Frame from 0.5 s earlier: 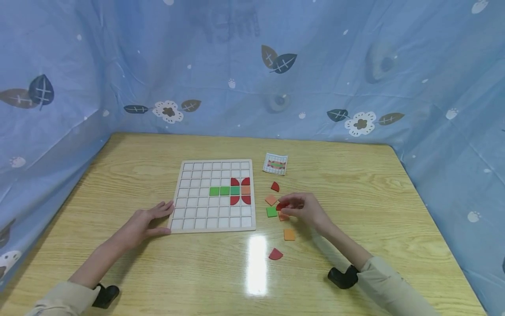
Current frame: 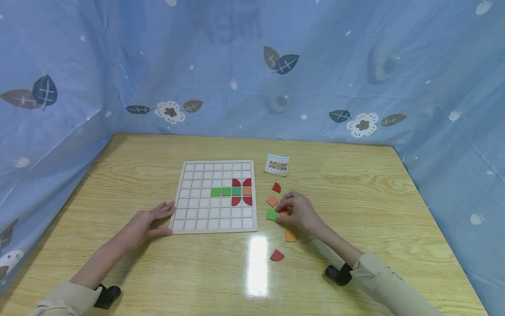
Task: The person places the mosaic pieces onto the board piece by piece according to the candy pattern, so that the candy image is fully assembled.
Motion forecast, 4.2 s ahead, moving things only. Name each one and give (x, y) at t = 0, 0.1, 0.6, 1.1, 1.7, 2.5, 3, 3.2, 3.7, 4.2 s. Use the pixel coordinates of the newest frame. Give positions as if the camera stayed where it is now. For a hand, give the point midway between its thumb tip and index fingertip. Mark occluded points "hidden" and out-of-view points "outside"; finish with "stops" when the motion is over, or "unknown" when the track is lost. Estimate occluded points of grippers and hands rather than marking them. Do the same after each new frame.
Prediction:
green square tile: (272, 215) (272, 215) (270, 214) (257, 202) (239, 196) (217, 190) (212, 190) (210, 191) (207, 191) (205, 192)
right hand: (277, 218) (276, 219) (274, 218) (261, 206) (241, 198) (221, 191) (213, 191) (211, 191) (207, 192) (205, 191)

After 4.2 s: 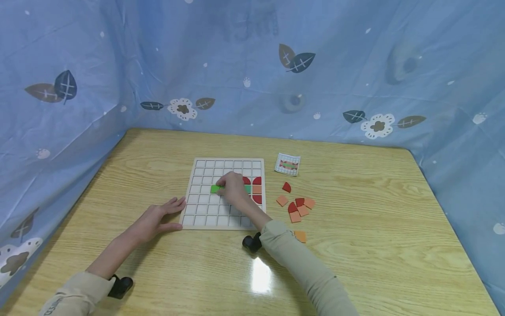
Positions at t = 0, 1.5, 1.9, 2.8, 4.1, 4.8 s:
orange square tile: (309, 203) (309, 203) (309, 203) (309, 203) (296, 208) (271, 207)
right hand: (216, 189) (293, 210) (296, 229) (315, 206) (300, 211) (274, 210)

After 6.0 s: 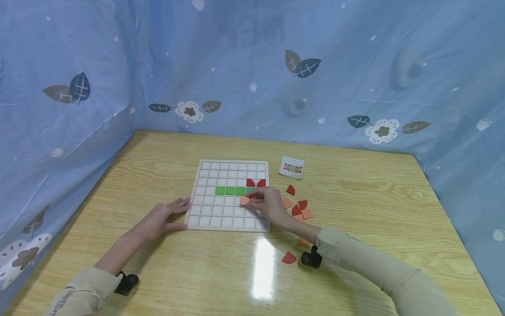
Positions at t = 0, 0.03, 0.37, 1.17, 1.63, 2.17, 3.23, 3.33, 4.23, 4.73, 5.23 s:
right hand: (246, 203) (246, 203) (245, 203) (242, 202) (241, 202) (242, 202) (307, 196) (311, 201) (313, 216) stops

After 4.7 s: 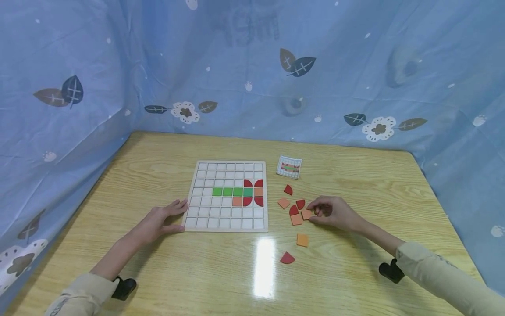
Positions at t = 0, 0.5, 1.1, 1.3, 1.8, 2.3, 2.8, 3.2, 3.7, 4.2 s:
orange square tile: (307, 214) (310, 212) (300, 211) (297, 208) (284, 203) (265, 199) (249, 200) (239, 199) (232, 200) (231, 200)
right hand: (311, 216) (313, 216) (304, 214) (301, 211) (288, 205) (269, 202) (252, 202) (240, 201) (233, 201) (232, 201)

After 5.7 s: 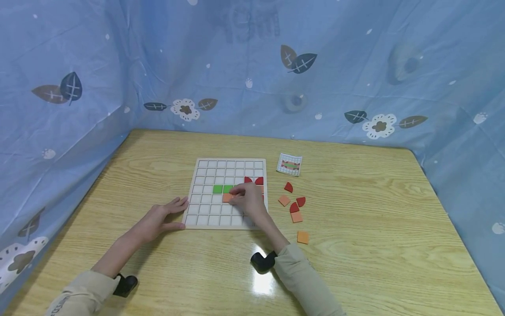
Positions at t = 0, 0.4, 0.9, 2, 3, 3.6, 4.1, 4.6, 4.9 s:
orange square tile: (297, 217) (297, 217) (297, 217) (297, 217) (298, 218) (280, 201) (252, 187) (241, 179) (243, 178)
right hand: (230, 199) (231, 199) (257, 186) (302, 222) (302, 222) (283, 204) (253, 189) (243, 180) (245, 179)

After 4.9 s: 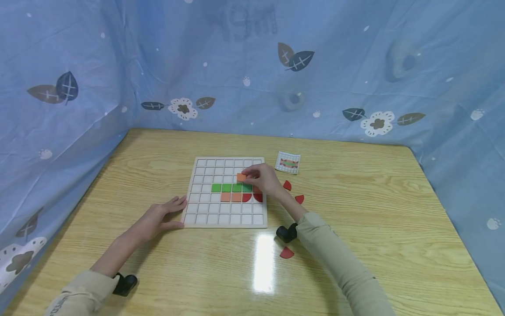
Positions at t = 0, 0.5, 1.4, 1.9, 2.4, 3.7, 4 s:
right hand: (243, 178) (245, 177) (242, 178) (239, 179) (239, 176) (212, 190) (236, 185)

